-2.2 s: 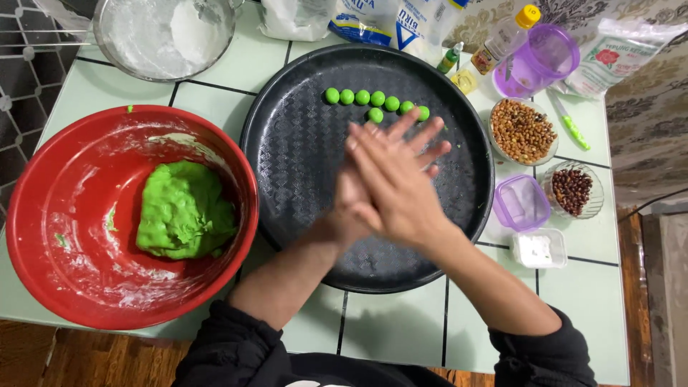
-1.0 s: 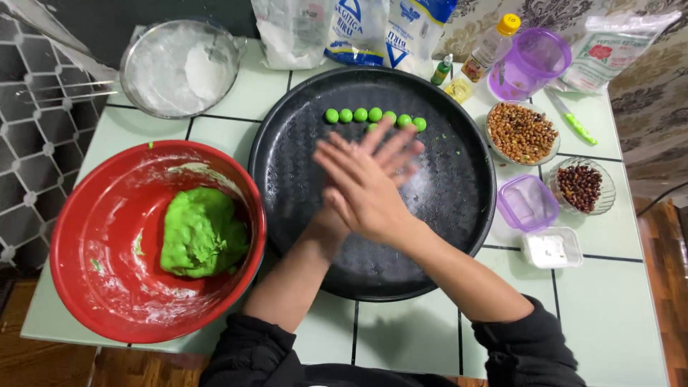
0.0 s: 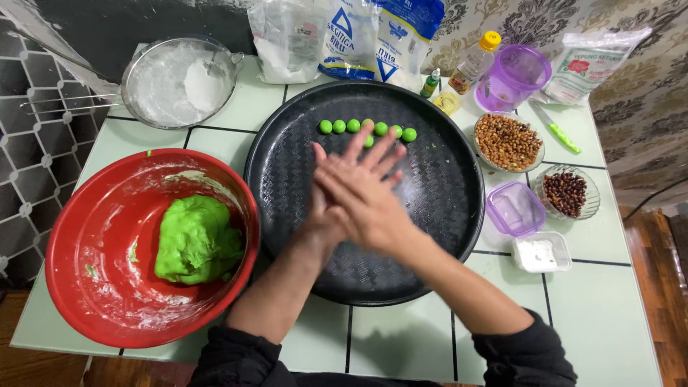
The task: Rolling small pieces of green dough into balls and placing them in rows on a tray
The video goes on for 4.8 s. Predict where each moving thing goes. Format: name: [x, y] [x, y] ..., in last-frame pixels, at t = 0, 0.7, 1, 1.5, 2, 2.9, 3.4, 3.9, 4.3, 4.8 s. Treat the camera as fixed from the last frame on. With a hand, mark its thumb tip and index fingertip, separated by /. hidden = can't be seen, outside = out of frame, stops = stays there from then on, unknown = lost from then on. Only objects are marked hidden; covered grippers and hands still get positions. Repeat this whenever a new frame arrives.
left hand: [317, 146]/[376, 126] [311, 147]/[365, 121] [312, 146]/[368, 121] [344, 162]/[387, 142] [313, 143]/[374, 124] [329, 154]/[377, 131] [311, 166]/[320, 151] [315, 153]/[366, 124] [305, 143]/[366, 116] [324, 153]/[377, 120]
right hand: [325, 206]/[316, 169] [324, 209]/[314, 173] [326, 212]/[315, 172] [337, 192]/[330, 151] [321, 219]/[309, 185] [317, 212]/[307, 174] [336, 175]/[346, 144] [317, 202]/[308, 157] [386, 171]/[368, 115] [376, 192]/[360, 131]

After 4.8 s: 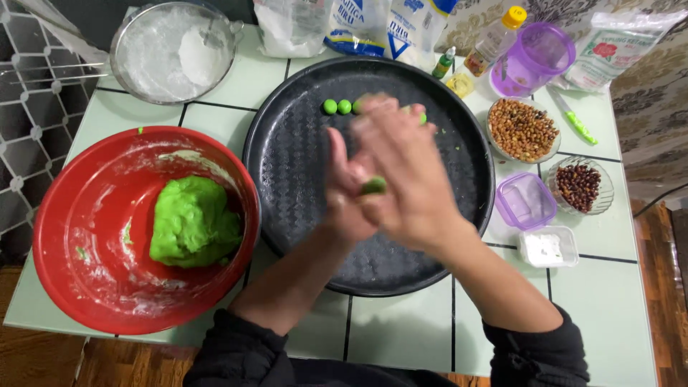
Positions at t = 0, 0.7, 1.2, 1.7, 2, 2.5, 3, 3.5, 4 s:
small green dough ball: [374, 187] [360, 186] [368, 194] [369, 196] [370, 187] [364, 189] [377, 189] [394, 126] [388, 126]
left hand: [332, 139]/[390, 105] [312, 124]/[378, 89] [327, 119]/[405, 100] [334, 119]/[413, 113] [330, 119]/[406, 108] [322, 122]/[392, 97] [330, 161]/[368, 156] [391, 209]/[405, 210] [394, 209]/[407, 213]
right hand: [392, 186]/[376, 118] [470, 160]/[477, 105] [403, 189]/[387, 159] [390, 201]/[360, 184] [387, 198]/[350, 181] [367, 204]/[364, 173] [373, 197]/[373, 180] [388, 131]/[391, 119] [387, 126]/[390, 112]

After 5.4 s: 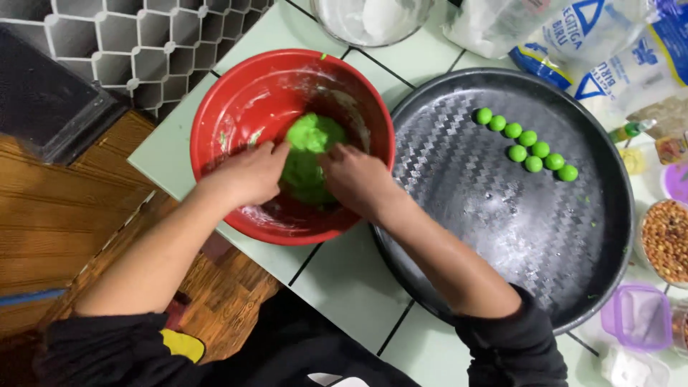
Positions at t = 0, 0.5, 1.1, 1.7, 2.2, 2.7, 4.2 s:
small piece of green dough: hidden hidden hidden [329, 170] [406, 164] [540, 206] [565, 207]
left hand: [275, 187]/[288, 144] [288, 182]/[316, 131] [311, 174]/[325, 162] [294, 173]/[318, 155] [314, 173]/[321, 168] [411, 254]/[431, 240] [579, 221]/[589, 203]
right hand: [331, 177]/[324, 160] [338, 166]/[329, 170] [334, 184]/[315, 152] [321, 184]/[319, 155] [402, 182]/[399, 152] [547, 215]/[547, 190] [613, 226]/[613, 218]

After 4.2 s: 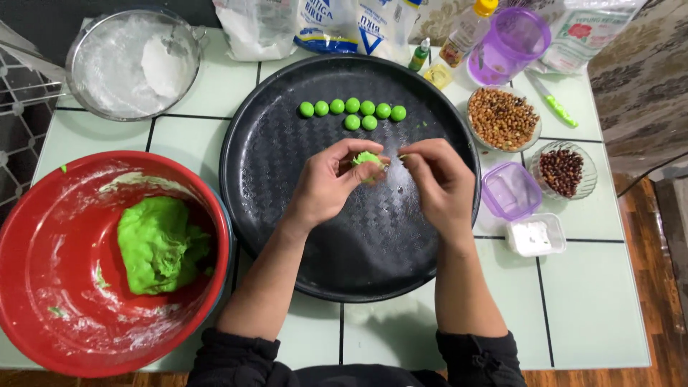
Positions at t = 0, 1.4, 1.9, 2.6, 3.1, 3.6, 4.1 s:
small piece of green dough: [368, 161] [384, 159] [374, 168] hidden hidden hidden hidden
left hand: [381, 167]/[383, 147] [375, 164]/[377, 146] [379, 162]/[376, 153] [370, 146]/[385, 132] [364, 148]/[391, 131] [342, 154]/[388, 131] [309, 129]/[375, 106]
right hand: [403, 157]/[399, 151] [388, 169]/[394, 151] [388, 172]/[394, 141] [375, 178]/[387, 128] [357, 163]/[364, 105] [307, 215]/[309, 160] [312, 224]/[307, 173]

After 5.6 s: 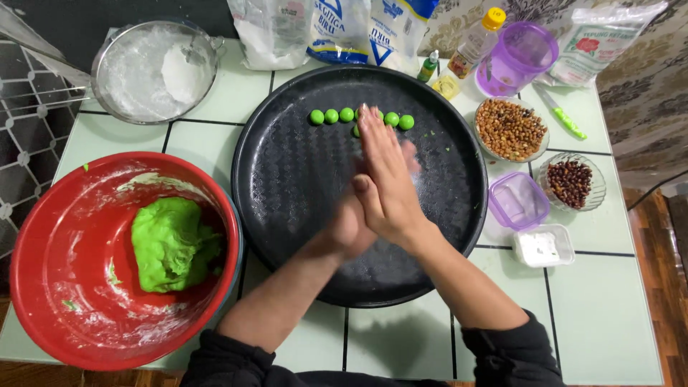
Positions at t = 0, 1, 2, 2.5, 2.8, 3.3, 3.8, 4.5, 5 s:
small piece of green dough: hidden hidden hidden hidden hidden [373, 175] [365, 182] [374, 187] [351, 167]
left hand: [347, 153]/[396, 138] [329, 147]/[377, 132] [288, 137]/[352, 114] [320, 143]/[376, 132] [314, 151]/[377, 138] [355, 169]/[381, 144] [366, 181]/[365, 177] [377, 199]/[374, 169] [319, 147]/[368, 140]
right hand: [346, 190]/[348, 142] [353, 201]/[353, 150] [340, 226]/[325, 194] [347, 197]/[336, 157] [356, 216]/[338, 186] [371, 185]/[377, 158] [372, 192]/[372, 170] [387, 190]/[378, 178] [361, 204]/[360, 181]

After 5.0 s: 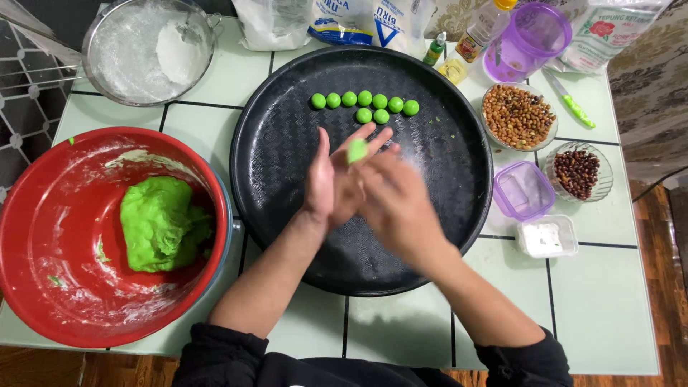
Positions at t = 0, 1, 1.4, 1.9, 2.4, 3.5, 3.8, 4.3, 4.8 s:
small piece of green dough: [356, 152] [342, 172] [349, 182] [352, 181] hidden [353, 174] [357, 185] [342, 165] [346, 188]
left hand: [322, 129]/[373, 123] [302, 119]/[376, 103] [308, 122]/[386, 111] [310, 131]/[384, 114] [336, 134]/[400, 107] [309, 121]/[382, 98] [320, 121]/[388, 105] [298, 121]/[363, 96] [307, 127]/[387, 106]
right hand: [366, 190]/[365, 166] [354, 218]/[349, 169] [350, 218]/[350, 156] [356, 223]/[372, 151] [340, 223]/[346, 155] [399, 168]/[392, 131] [357, 185]/[360, 173] [370, 204]/[370, 168] [365, 234]/[377, 145]

